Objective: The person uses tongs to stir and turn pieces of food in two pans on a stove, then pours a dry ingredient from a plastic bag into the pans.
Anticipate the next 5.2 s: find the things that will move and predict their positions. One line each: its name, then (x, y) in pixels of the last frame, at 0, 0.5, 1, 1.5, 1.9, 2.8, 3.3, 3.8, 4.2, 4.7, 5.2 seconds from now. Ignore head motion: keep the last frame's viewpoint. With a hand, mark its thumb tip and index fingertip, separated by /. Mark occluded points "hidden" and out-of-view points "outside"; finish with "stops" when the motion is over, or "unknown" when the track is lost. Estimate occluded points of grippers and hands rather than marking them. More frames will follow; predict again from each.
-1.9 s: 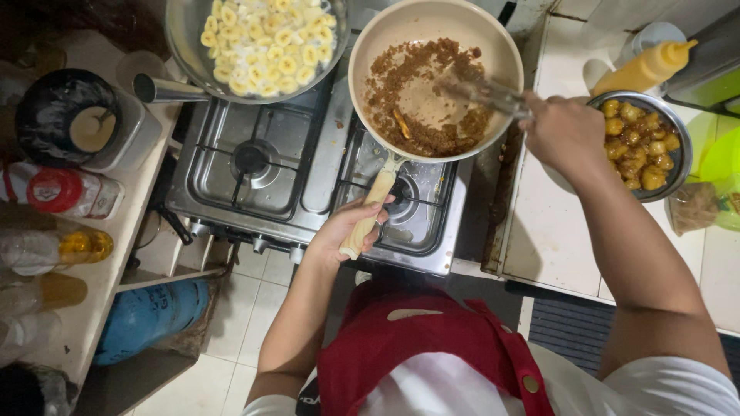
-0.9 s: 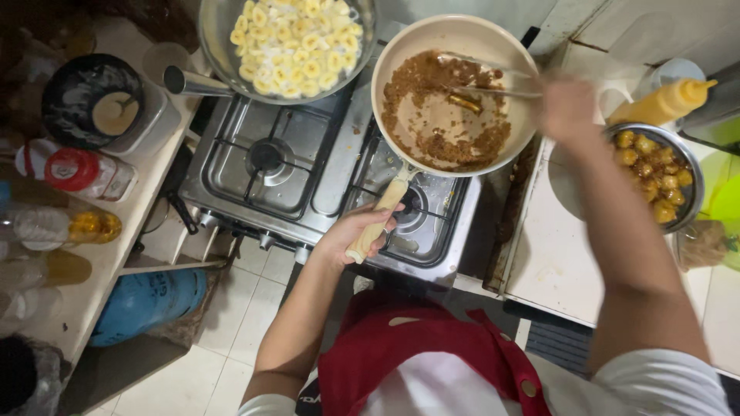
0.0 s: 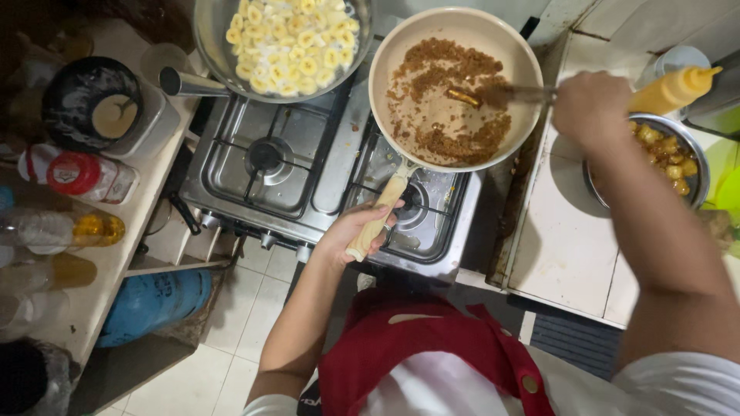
metal tongs: (520, 94) (526, 71) (503, 96) (485, 92) (505, 123) (461, 81) (475, 124) (495, 118) (487, 127) (444, 74) (505, 122)
right hand: (559, 102)/(570, 111) (565, 89)/(559, 67) (533, 127)/(542, 119) (504, 120)/(515, 116) (555, 133)/(533, 107) (497, 102)/(494, 94) (522, 135)/(503, 109) (538, 144)/(534, 133) (553, 147)/(530, 130) (476, 105)/(478, 79) (548, 133)/(537, 118)

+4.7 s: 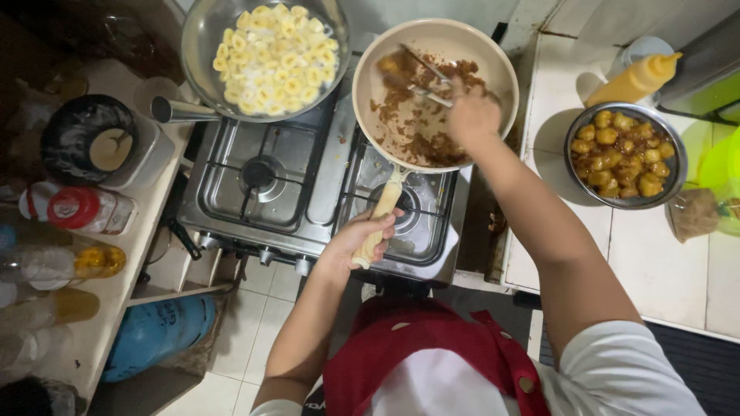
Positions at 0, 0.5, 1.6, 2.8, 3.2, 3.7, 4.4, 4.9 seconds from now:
metal tongs: (430, 81) (493, 121) (502, 86) (492, 125) (446, 128) (478, 109) (471, 116) (493, 108)
left hand: (392, 217)/(400, 215) (390, 213)/(401, 211) (380, 213)/(390, 206) (366, 215)/(372, 205) (368, 217)/(372, 211) (380, 220)/(384, 211) stops
right hand: (464, 108)/(463, 83) (536, 127)/(523, 114) (533, 129)/(538, 99) (547, 144)/(539, 129) (464, 148)/(465, 112) (504, 124)/(516, 119) (509, 130)/(508, 119) (524, 119)/(522, 113)

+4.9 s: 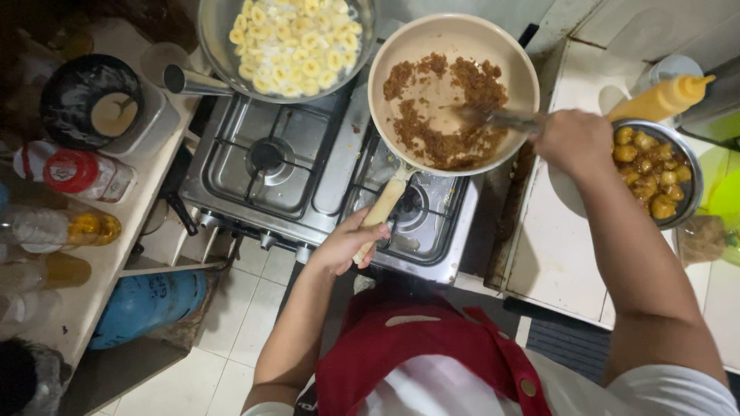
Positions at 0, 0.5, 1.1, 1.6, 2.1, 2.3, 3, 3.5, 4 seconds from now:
metal tongs: (504, 119) (529, 98) (489, 105) (469, 107) (443, 90) (470, 120) (532, 94) (522, 101) (464, 142)
right hand: (534, 134)/(532, 127) (551, 126)/(556, 116) (507, 139)/(516, 121) (508, 129)/(514, 119) (470, 114)/(469, 101) (497, 130)/(495, 115) (535, 169)/(555, 145) (524, 171)/(540, 142) (506, 163)/(499, 133)

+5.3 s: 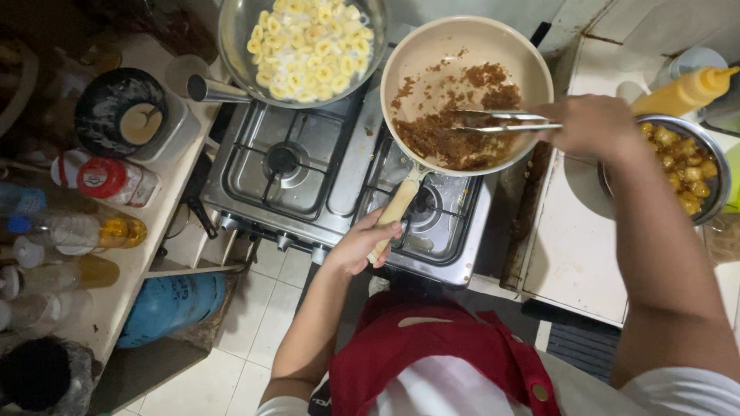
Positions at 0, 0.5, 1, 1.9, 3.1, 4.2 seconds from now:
metal tongs: (502, 121) (512, 80) (534, 126) (488, 75) (501, 129) (521, 82)
right hand: (529, 141)/(521, 119) (519, 113)/(539, 107) (587, 128)/(560, 109) (512, 105)/(515, 89) (567, 136)/(552, 120) (554, 107)/(555, 99)

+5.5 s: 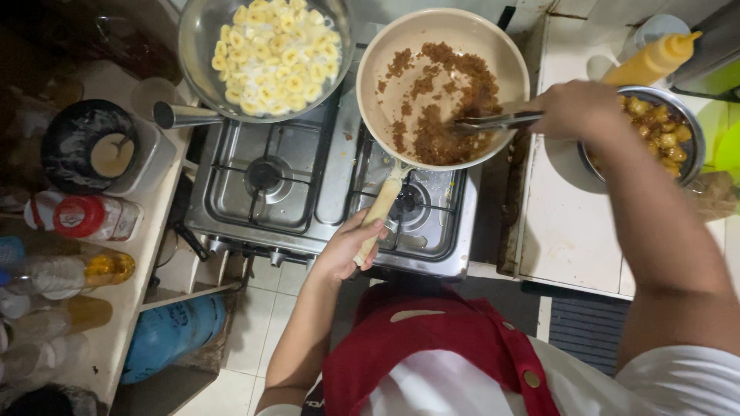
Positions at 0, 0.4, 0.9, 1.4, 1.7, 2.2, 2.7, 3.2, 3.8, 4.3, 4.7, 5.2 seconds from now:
metal tongs: (499, 121) (504, 119) (476, 127) (498, 73) (480, 136) (480, 98) (462, 112) (471, 135) (458, 98) (492, 90) (497, 102) (508, 68)
right hand: (544, 121)/(527, 113) (550, 118)/(545, 114) (506, 132)/(484, 106) (517, 101)/(527, 93) (531, 136)/(539, 140) (541, 65)/(518, 69) (515, 103)/(490, 90) (531, 142)/(525, 141) (488, 126)/(487, 103) (520, 105)/(509, 84) (554, 72)/(519, 67) (567, 51)/(537, 45)

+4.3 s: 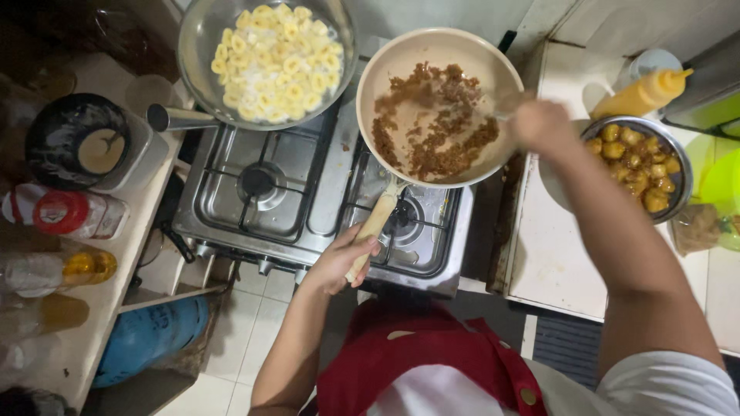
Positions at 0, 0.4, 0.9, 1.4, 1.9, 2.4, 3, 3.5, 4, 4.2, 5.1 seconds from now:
metal tongs: (488, 109) (493, 121) (505, 89) (523, 65) (502, 118) (475, 113) (489, 112) (458, 137) (487, 127) (476, 143) (486, 140)
right hand: (514, 125)/(504, 104) (549, 96)/(516, 88) (563, 77)/(534, 68) (576, 41)/(541, 39) (552, 101)/(517, 94) (503, 140)/(506, 113) (508, 135)/(514, 115) (478, 151)/(479, 133) (503, 158)/(510, 137) (502, 170)/(507, 149) (496, 174)/(497, 151)

